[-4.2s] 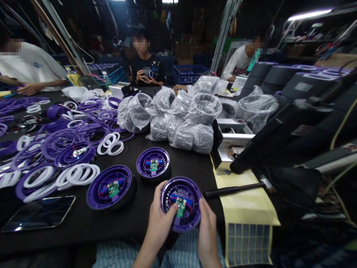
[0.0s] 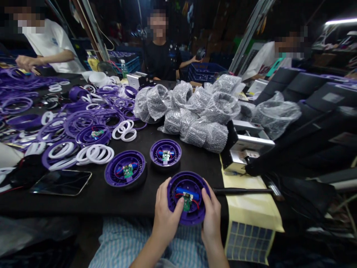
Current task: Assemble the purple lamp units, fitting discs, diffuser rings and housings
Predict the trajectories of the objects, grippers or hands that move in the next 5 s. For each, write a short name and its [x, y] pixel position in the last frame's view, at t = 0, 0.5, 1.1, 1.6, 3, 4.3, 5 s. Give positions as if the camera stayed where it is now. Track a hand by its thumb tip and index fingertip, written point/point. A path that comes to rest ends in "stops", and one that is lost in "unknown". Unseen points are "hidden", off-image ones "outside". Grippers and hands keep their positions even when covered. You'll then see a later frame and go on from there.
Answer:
purple lamp housing with circuit board: [188, 198] [186, 188] [190, 185] [196, 184] [205, 184] [205, 185] [208, 185]
small black-handled hammer: [245, 191] [245, 191] [245, 191] [245, 191] hidden [288, 182] [278, 189]
left hand: [179, 195]/[171, 179] [183, 197]/[172, 178] [188, 202]/[171, 174] [197, 191]/[179, 164] [206, 201]/[189, 171] [207, 202]/[191, 172] [199, 187]/[194, 172]
right hand: [203, 186]/[202, 178] [206, 199]/[205, 191] [205, 192]/[209, 180] [219, 185]/[212, 181] unknown

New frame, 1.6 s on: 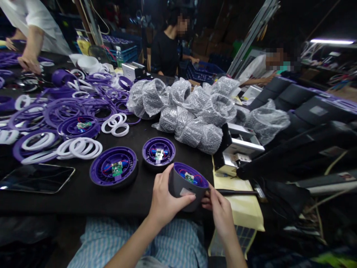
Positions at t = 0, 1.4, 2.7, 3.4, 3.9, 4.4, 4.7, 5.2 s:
purple lamp housing with circuit board: [189, 186] [197, 186] [197, 187] [200, 187] [202, 165] [198, 161] stops
purple lamp housing with circuit board: [158, 153] [158, 153] [158, 153] [158, 153] [158, 153] [173, 182] stops
small black-handled hammer: [237, 193] hidden [282, 193] [273, 200] [241, 214] [217, 224] [198, 175] [193, 186]
left hand: [189, 194]/[172, 165] [197, 204]/[182, 172] [198, 204]/[184, 173] [191, 189]/[187, 174] [199, 184]/[193, 157] [172, 207]/[169, 187] [176, 202]/[154, 170] [176, 203]/[154, 170]

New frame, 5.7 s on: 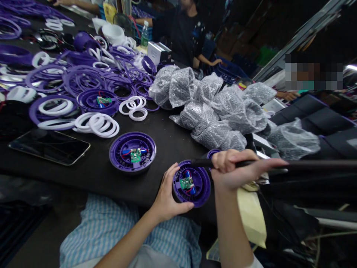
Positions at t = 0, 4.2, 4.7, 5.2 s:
purple lamp housing with circuit board: [191, 184] [194, 148] stops
purple lamp housing with circuit board: [132, 153] [168, 174] stops
small black-handled hammer: [284, 165] hidden [261, 160] [267, 149]
left hand: [192, 204]/[179, 168] [169, 191]/[160, 157] [169, 192]/[160, 158] [173, 184]/[162, 158]

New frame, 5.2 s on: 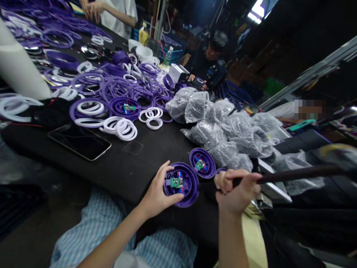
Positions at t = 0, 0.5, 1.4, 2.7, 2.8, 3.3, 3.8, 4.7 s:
purple lamp housing with circuit board: [181, 185] [185, 183] [194, 190] [194, 209] [194, 209] [191, 204] [186, 202] [185, 198]
small black-handled hammer: [282, 176] [283, 205] [247, 262] [252, 234] stops
black corded electric screwdriver: hidden hidden [326, 222] [326, 222] [326, 222] [326, 222] [338, 218] [352, 214]
left hand: [182, 194]/[175, 167] [180, 182]/[177, 166] [186, 205]/[188, 170] [187, 204]/[186, 187] [186, 204]/[186, 186] [184, 203]/[177, 178] [183, 200]/[177, 179] [186, 195]/[176, 173]
right hand: [264, 174]/[231, 180] [230, 194]/[206, 200] [229, 265]/[242, 267] [209, 222]/[208, 214] [201, 220]/[201, 218] [217, 212]/[219, 204] [320, 216]/[346, 209] [346, 200]/[348, 204]

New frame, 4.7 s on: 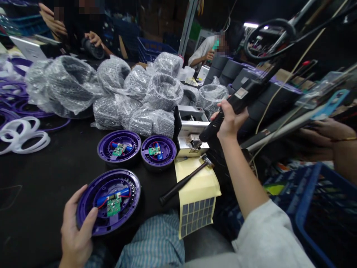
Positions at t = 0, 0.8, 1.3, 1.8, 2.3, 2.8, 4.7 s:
purple lamp housing with circuit board: [109, 202] [110, 199] [110, 198] [138, 194] stops
black corded electric screwdriver: [231, 108] [235, 110] [219, 102] [170, 104] [120, 129] [110, 135] [230, 109]
left hand: [98, 202]/[84, 185] [99, 200]/[83, 184] [102, 199]/[85, 183] [135, 219]/[117, 176] [137, 219]/[121, 175] [138, 218]/[120, 175] [138, 209]/[118, 175]
right hand: [223, 99]/[229, 102] [224, 105]/[232, 105] [203, 99]/[213, 95] [139, 93]/[158, 96] [87, 133]/[105, 124] [74, 146]/[93, 132] [214, 105]/[222, 107]

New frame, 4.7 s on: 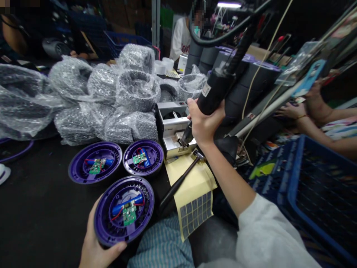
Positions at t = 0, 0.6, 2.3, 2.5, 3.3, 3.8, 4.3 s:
black corded electric screwdriver: [208, 100] [202, 96] [213, 110] [201, 97] [129, 122] [129, 142] [128, 145]
right hand: [190, 99]/[199, 99] [186, 99]/[194, 99] [212, 98]/[204, 99] [180, 101]/[202, 92] [82, 130]/[112, 119] [99, 148]/[119, 138] [97, 162]/[115, 150]

